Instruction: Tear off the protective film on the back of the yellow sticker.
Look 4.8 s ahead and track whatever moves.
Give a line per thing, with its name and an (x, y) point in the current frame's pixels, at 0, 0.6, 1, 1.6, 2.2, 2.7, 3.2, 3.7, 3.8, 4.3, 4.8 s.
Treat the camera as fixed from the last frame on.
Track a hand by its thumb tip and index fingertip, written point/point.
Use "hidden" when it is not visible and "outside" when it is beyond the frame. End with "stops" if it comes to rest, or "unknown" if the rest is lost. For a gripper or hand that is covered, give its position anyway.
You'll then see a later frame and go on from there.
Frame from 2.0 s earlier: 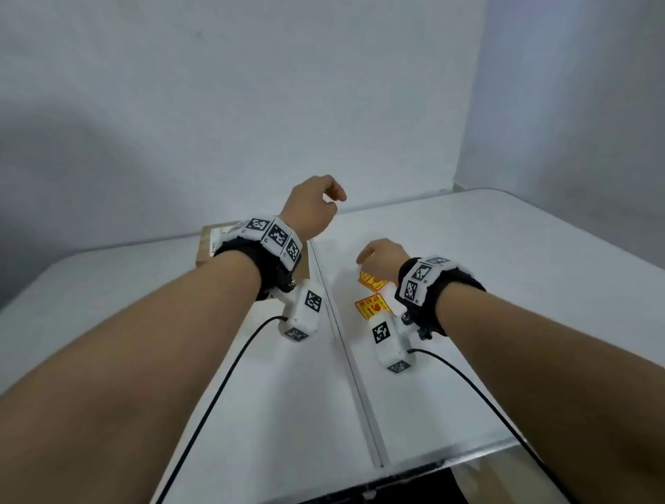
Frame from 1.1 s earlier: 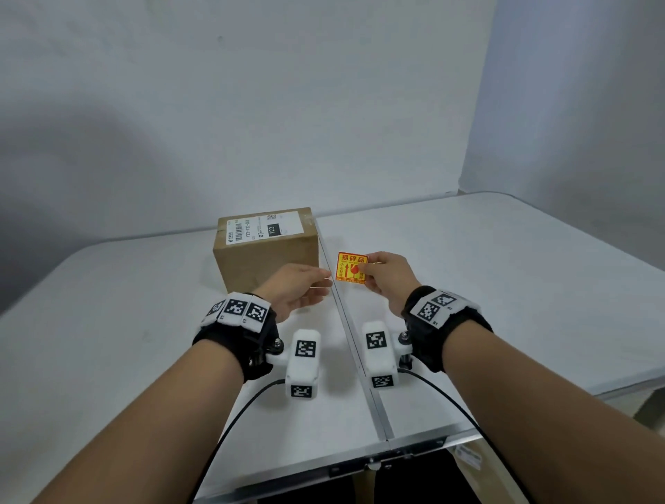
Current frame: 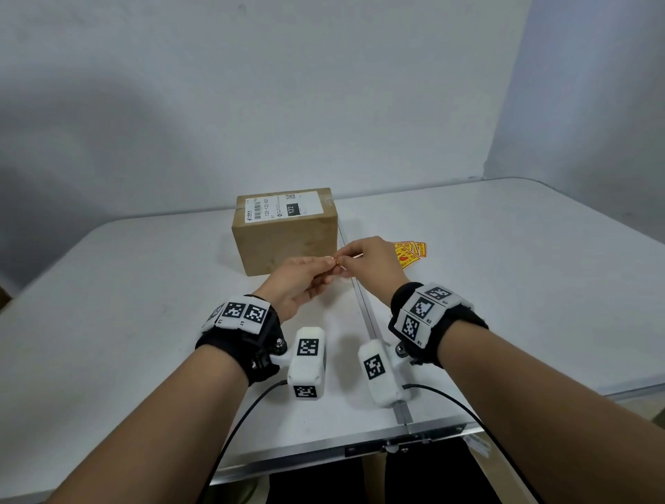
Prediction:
yellow fragile sticker: (337, 261) (337, 257) (336, 256) (343, 259) (349, 260) (342, 253) (347, 260) (350, 260) (350, 262) (349, 271) (384, 271)
white sticker backing film: hidden hidden hidden (335, 257) (341, 259) (334, 253) (335, 261) (336, 260) (336, 262) (331, 271) (300, 270)
left hand: (335, 261)/(341, 262) (335, 259)/(341, 262) (334, 254)/(336, 260) (335, 255)/(339, 260) (339, 261)/(336, 263) (335, 256)/(327, 255) (338, 270)/(334, 270) (341, 267)/(337, 269) (339, 270)/(336, 271) (326, 273)/(325, 275) (294, 272)/(292, 273)
right hand: (343, 257)/(336, 257) (342, 255)/(334, 255) (337, 256)/(336, 256) (352, 255)/(345, 257) (359, 250)/(353, 252) (343, 258)/(344, 258) (350, 260)/(352, 261) (353, 263)/(357, 264) (354, 266)/(359, 267) (353, 274)/(355, 271) (390, 273)/(393, 271)

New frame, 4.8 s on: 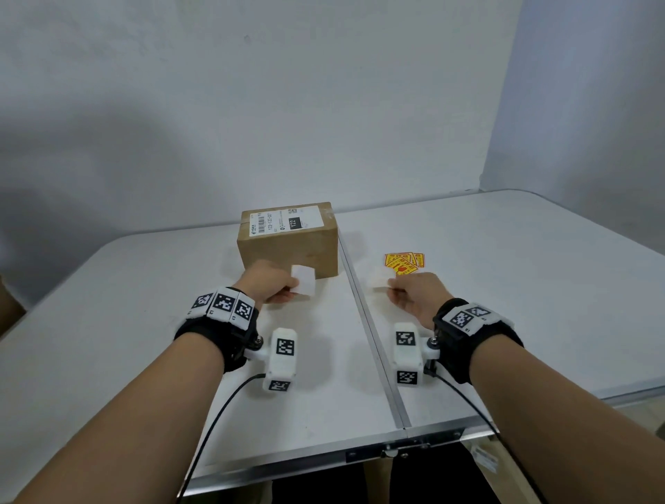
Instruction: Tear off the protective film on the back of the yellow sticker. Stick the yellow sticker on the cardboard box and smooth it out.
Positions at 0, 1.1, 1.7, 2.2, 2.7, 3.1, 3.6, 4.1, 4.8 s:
yellow fragile sticker: (382, 281) (418, 239) (357, 238) (325, 245) (306, 246) (293, 245) (289, 242) stops
white sticker backing film: (302, 281) (386, 276) hidden hidden hidden hidden hidden hidden hidden
left hand: (297, 283)/(294, 284) (377, 246)/(388, 246) (351, 240)/(354, 243) (317, 243)/(314, 245) (279, 241)/(282, 228) (262, 241)/(273, 216) (261, 229)/(278, 223) (277, 235)/(279, 223) (276, 234)/(280, 222)
right hand: (389, 283)/(392, 281) (426, 242)/(426, 238) (365, 244)/(368, 248) (336, 233)/(336, 232) (319, 231)/(317, 234) (300, 233)/(301, 235) (296, 231)/(295, 232) (295, 236)/(295, 235) (297, 239)/(299, 236)

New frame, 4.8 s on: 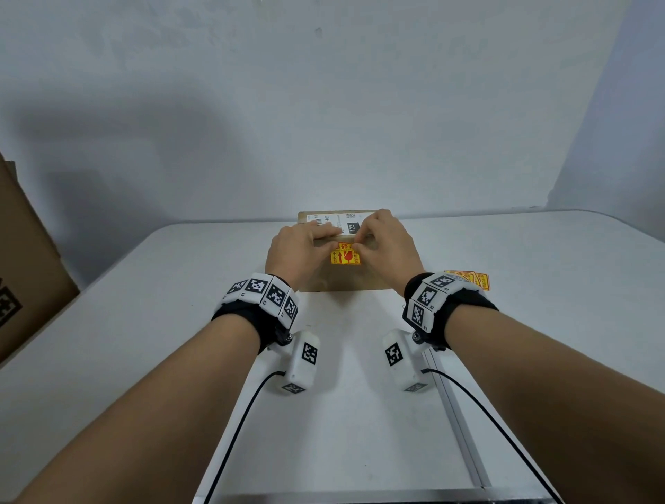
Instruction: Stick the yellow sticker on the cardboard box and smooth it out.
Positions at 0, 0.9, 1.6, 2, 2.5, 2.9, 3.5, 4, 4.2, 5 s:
left hand: (335, 240)/(339, 227) (337, 238)/(338, 226) (337, 235)/(338, 225) (335, 232)/(336, 220) (336, 238)/(338, 227) (355, 249)/(336, 229) (351, 263)/(335, 230) (334, 259)/(334, 232) (346, 253)/(335, 232) (336, 237)/(338, 228)
right hand: (356, 247)/(358, 244) (343, 242)/(346, 235) (358, 238)/(351, 227) (355, 230)/(349, 224) (361, 253)/(354, 231) (363, 251)/(355, 229) (354, 257)/(354, 227) (352, 252)/(355, 226) (349, 251)/(355, 226) (359, 225)/(354, 230)

